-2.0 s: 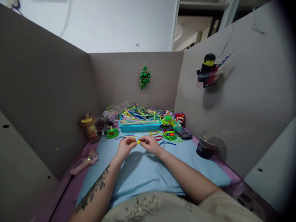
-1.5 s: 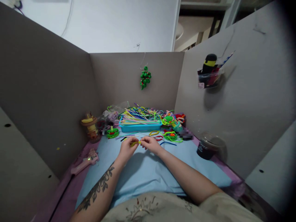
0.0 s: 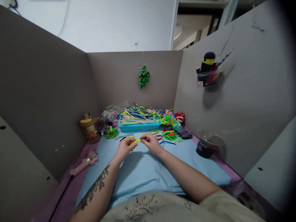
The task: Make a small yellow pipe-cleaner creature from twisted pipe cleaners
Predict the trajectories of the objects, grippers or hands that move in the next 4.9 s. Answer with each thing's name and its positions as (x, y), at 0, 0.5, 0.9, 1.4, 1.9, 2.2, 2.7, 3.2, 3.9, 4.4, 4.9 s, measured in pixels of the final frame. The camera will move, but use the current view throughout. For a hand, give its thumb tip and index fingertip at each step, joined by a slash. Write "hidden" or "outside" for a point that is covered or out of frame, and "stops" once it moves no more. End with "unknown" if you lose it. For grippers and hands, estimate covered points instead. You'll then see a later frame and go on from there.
left hand: (139, 144)/(137, 142) (139, 144)/(139, 149) (139, 143)/(139, 147) (135, 140)/(135, 140) (138, 143)/(137, 142) (139, 143)/(138, 143) (138, 142)/(137, 140) (139, 142)/(138, 139) (138, 144)/(137, 141) (131, 141)/(133, 138) unknown
right hand: (141, 140)/(140, 140) (140, 144)/(138, 144) (140, 143)/(137, 143) (143, 140)/(141, 140) (140, 143)/(139, 141) (140, 143)/(139, 143) (140, 142)/(139, 141) (139, 142)/(138, 140) (138, 143)/(137, 144) (139, 142)/(139, 144) (135, 146)/(137, 147)

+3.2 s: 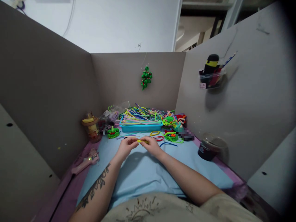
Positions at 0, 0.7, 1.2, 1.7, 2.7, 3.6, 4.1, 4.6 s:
left hand: (140, 143)/(139, 140) (139, 144)/(138, 142) (132, 141)/(134, 138) unknown
right hand: (140, 142)/(139, 141) (139, 144)/(138, 144) (141, 143)/(140, 144) (136, 146)/(138, 147) (140, 142)/(140, 141) stops

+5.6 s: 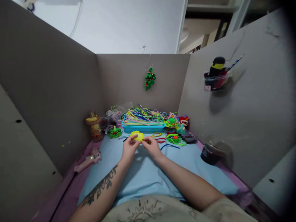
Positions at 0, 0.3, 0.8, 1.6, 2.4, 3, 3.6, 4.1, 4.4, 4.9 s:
twisted yellow pipe cleaner: (142, 142) (142, 143) (142, 142) (145, 148) (145, 148) (144, 147) (142, 142) (141, 142) (141, 142) hidden

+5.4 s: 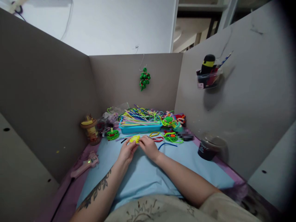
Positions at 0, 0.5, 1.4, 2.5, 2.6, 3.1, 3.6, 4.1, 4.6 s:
twisted yellow pipe cleaner: hidden hidden (142, 150) (139, 144) (139, 144) (140, 145) (139, 143) (137, 140) (138, 139)
left hand: (136, 141)/(133, 138) (136, 142)/(134, 139) (137, 141)/(130, 137) (136, 141)/(129, 137) (136, 141)/(129, 137) (136, 141)/(129, 136) (134, 140)/(128, 136) (131, 139)/(128, 134) (131, 137)/(129, 133)
right hand: (140, 141)/(138, 143) (140, 142)/(138, 143) (140, 143)/(139, 143) (139, 143)/(139, 146) (139, 143)/(139, 145) (139, 143)/(140, 143) (137, 143)/(138, 141) (142, 141)/(140, 139) (145, 138)/(144, 137)

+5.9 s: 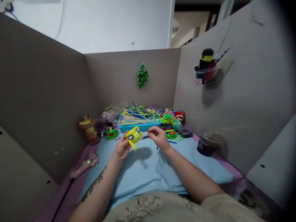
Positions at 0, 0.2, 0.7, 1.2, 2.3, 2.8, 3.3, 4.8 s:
twisted yellow pipe cleaner: (133, 146) (137, 141) (134, 142) (136, 141) (138, 142) (139, 142) (141, 146) (140, 141)
left hand: (131, 138)/(129, 131) (131, 138)/(128, 131) (129, 137)/(126, 131) (129, 137)/(128, 130) (133, 140)/(131, 134) (136, 141)/(134, 137) (138, 142)/(138, 139) (138, 141)/(137, 139)
right hand: (149, 133)/(148, 133) (143, 140)/(143, 137) (136, 148)/(135, 143) (143, 139)/(143, 139) (138, 144)/(137, 143) (140, 142)/(139, 143) (142, 141)/(142, 145) (141, 141)/(141, 143)

